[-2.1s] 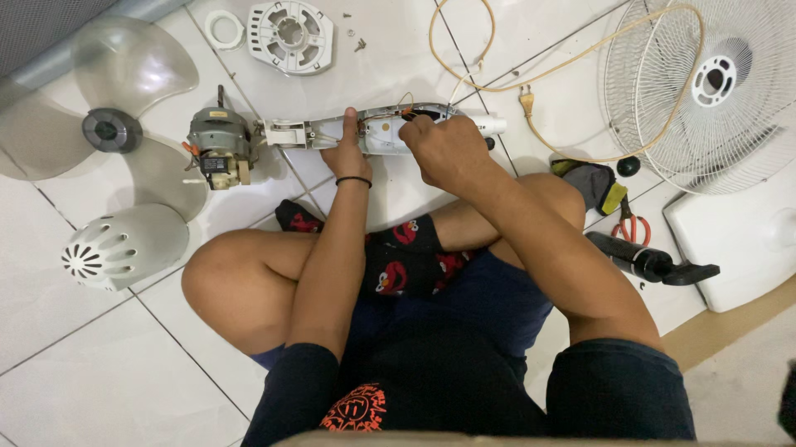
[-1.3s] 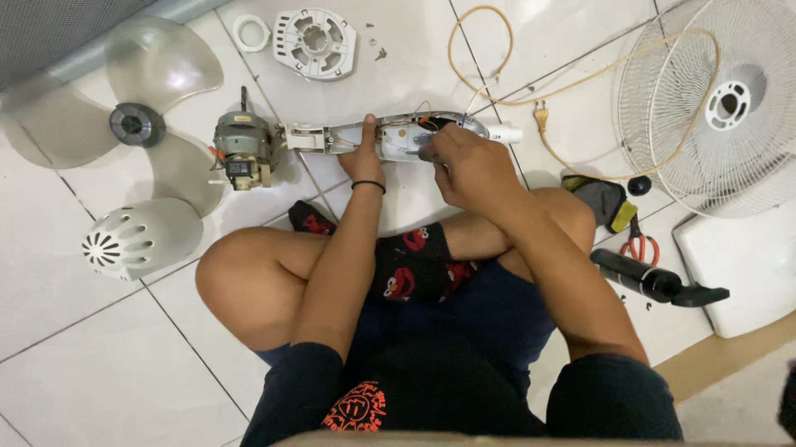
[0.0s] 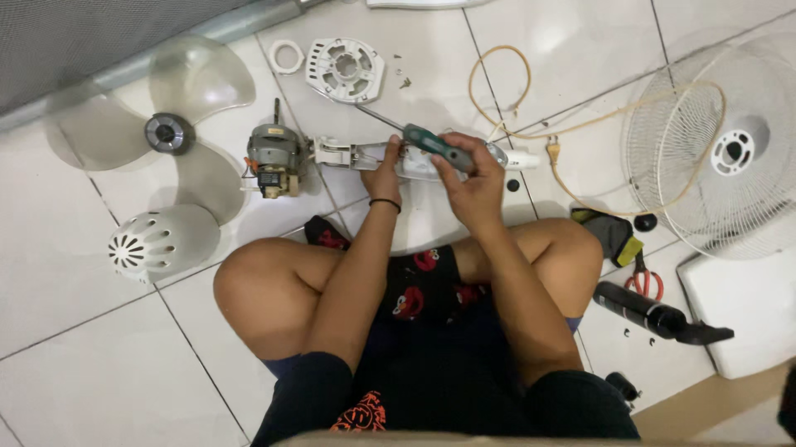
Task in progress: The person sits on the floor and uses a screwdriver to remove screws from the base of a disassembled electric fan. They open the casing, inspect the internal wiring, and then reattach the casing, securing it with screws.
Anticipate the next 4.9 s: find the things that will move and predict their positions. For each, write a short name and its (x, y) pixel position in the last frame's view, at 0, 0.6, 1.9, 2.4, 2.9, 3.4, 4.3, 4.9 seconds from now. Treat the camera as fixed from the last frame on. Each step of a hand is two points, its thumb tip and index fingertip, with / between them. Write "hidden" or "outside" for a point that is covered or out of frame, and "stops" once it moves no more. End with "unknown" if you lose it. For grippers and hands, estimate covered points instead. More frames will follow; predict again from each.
white fan column with motor: (388, 156) (397, 161) (403, 149) stops
green-handled screwdriver: (420, 138) (533, 210) (515, 231) stops
left hand: (396, 142)/(381, 141) (389, 144)/(378, 145) (451, 189)/(458, 191) (455, 198)/(458, 190) (456, 200)/(455, 188) (448, 194)/(450, 174) stops
right hand: (435, 159)/(447, 139) (541, 224)/(554, 214) (530, 246)/(539, 235) (535, 248)/(545, 237) stops

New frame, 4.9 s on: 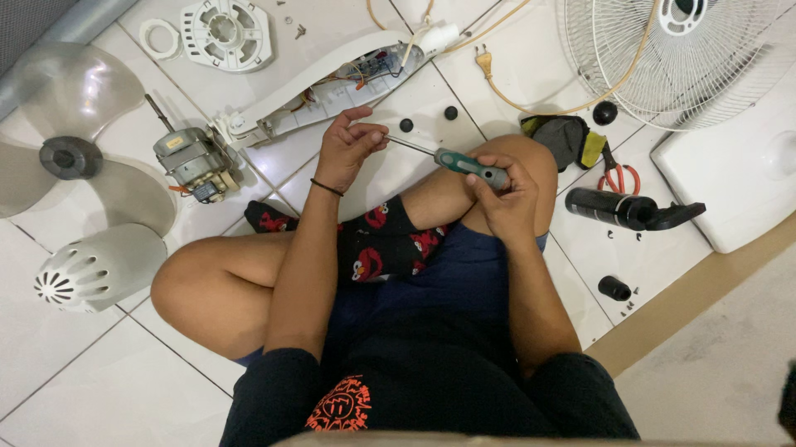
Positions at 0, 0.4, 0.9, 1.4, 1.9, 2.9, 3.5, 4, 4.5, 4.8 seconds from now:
green-handled screwdriver: (450, 159) (448, 162) (465, 122) (452, 107) (444, 107) (422, 82) (415, 69) stops
left hand: (377, 134)/(370, 113) (380, 134)/(374, 113) (312, 104)/(325, 112) (275, 97)/(275, 91) (275, 92)/(271, 93) (273, 94)/(278, 95) stops
right hand: (470, 177)/(480, 160) (477, 163)/(473, 166) (488, 135)/(492, 128) (464, 123)/(474, 111) (450, 122)/(465, 106) (436, 109)/(435, 81) (407, 81)/(416, 61) (414, 82)/(434, 76) (417, 77)/(436, 61) (422, 85)/(442, 64)

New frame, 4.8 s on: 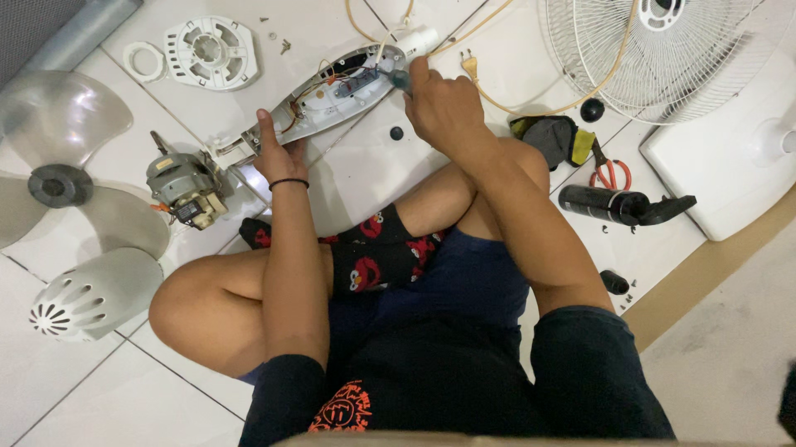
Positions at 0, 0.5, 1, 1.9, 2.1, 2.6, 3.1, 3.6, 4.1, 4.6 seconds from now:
right hand: (403, 95)/(421, 74) (404, 90)/(407, 69) (416, 92)/(421, 63) (402, 84)/(415, 41) (415, 91)/(403, 79) (401, 99)/(406, 71) (399, 78)/(412, 65) (410, 82)/(411, 76) (406, 83)/(402, 80) (412, 73)/(413, 72)

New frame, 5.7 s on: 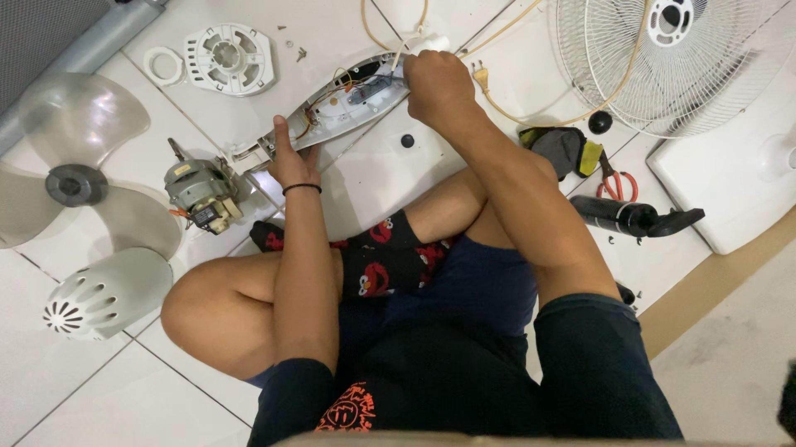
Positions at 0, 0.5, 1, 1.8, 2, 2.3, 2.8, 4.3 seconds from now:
white fan column with motor: (303, 123) (303, 123) (309, 125) (302, 120) (289, 123) (292, 126) (285, 124) (189, 190)
green-handled screwdriver: (402, 78) (405, 80) (491, 84) (443, 50) (436, 57) (436, 46) (428, 58) (481, 96)
left hand: (279, 120)/(282, 125) (278, 119)/(282, 123) (283, 124)/(282, 126) (269, 117)/(265, 113) (259, 116)/(256, 113) (261, 116)/(261, 119) (260, 129)/(258, 125) (80, 218)/(47, 158)
right hand: (425, 94)/(416, 85) (425, 93)/(414, 85) (488, 106)/(497, 100) (435, 89)/(433, 72) (425, 87)/(438, 58) (416, 89)/(416, 55) (419, 106)/(412, 80) (346, 184)/(307, 131)

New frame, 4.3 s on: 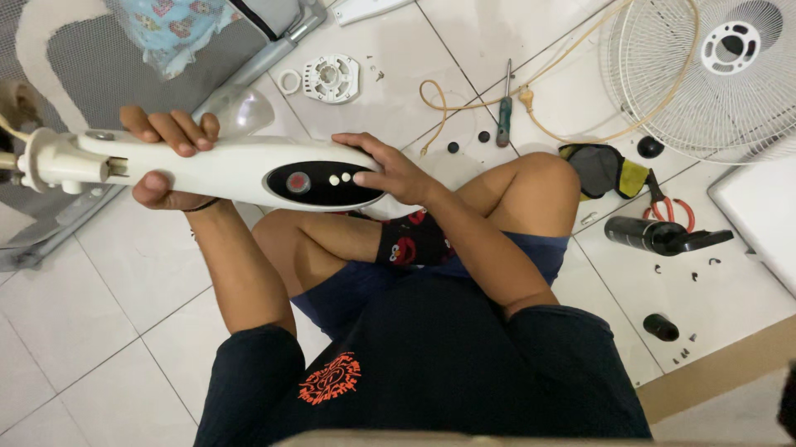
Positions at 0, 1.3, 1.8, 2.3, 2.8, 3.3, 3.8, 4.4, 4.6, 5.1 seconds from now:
white fan column with motor: (230, 170) (222, 170) (212, 174) (241, 160) (270, 178) (276, 157) (273, 147) (248, 146) (252, 144) (289, 163)
yellowish power cord with plug: (537, 76) (537, 76) (537, 76) (537, 76) (537, 76) (537, 76) (537, 76) (537, 76) (537, 76) (474, 86)
left hand: (157, 176)/(149, 139) (152, 178)/(143, 144) (142, 183)/(138, 149) (203, 155)/(201, 139) (251, 163)/(225, 154) (286, 148)/(253, 144) (272, 147)/(247, 136) (251, 128)/(225, 114) (226, 133)/(212, 126) (252, 148)/(254, 147)
right hand: (356, 182)/(334, 138) (344, 194)/(328, 140) (355, 206)/(327, 145) (345, 206)/(350, 129) (358, 205)/(354, 183) (429, 171)/(429, 162) (346, 187)/(342, 153) (403, 185)/(386, 158) (426, 187)/(409, 160) (458, 171)/(444, 159)

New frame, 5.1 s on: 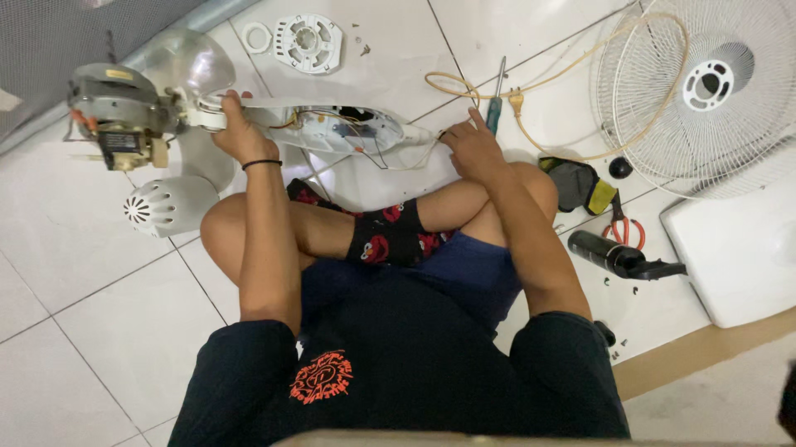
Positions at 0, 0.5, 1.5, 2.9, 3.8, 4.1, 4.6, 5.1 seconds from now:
white fan column with motor: (280, 122) (303, 117) (320, 122) (331, 95) stops
yellowish power cord with plug: (527, 84) (504, 84) (492, 66) (516, 40) (521, 28) (508, 33) stops
left hand: (229, 94)/(230, 91) (262, 101)/(261, 96) (281, 110)/(288, 106) (327, 122)/(317, 128) (403, 85)/(406, 82) stops
right hand: (456, 157)/(444, 142) (460, 153)/(453, 128) (453, 107)/(466, 96) (439, 98)/(440, 84) (433, 95)/(438, 89) stops

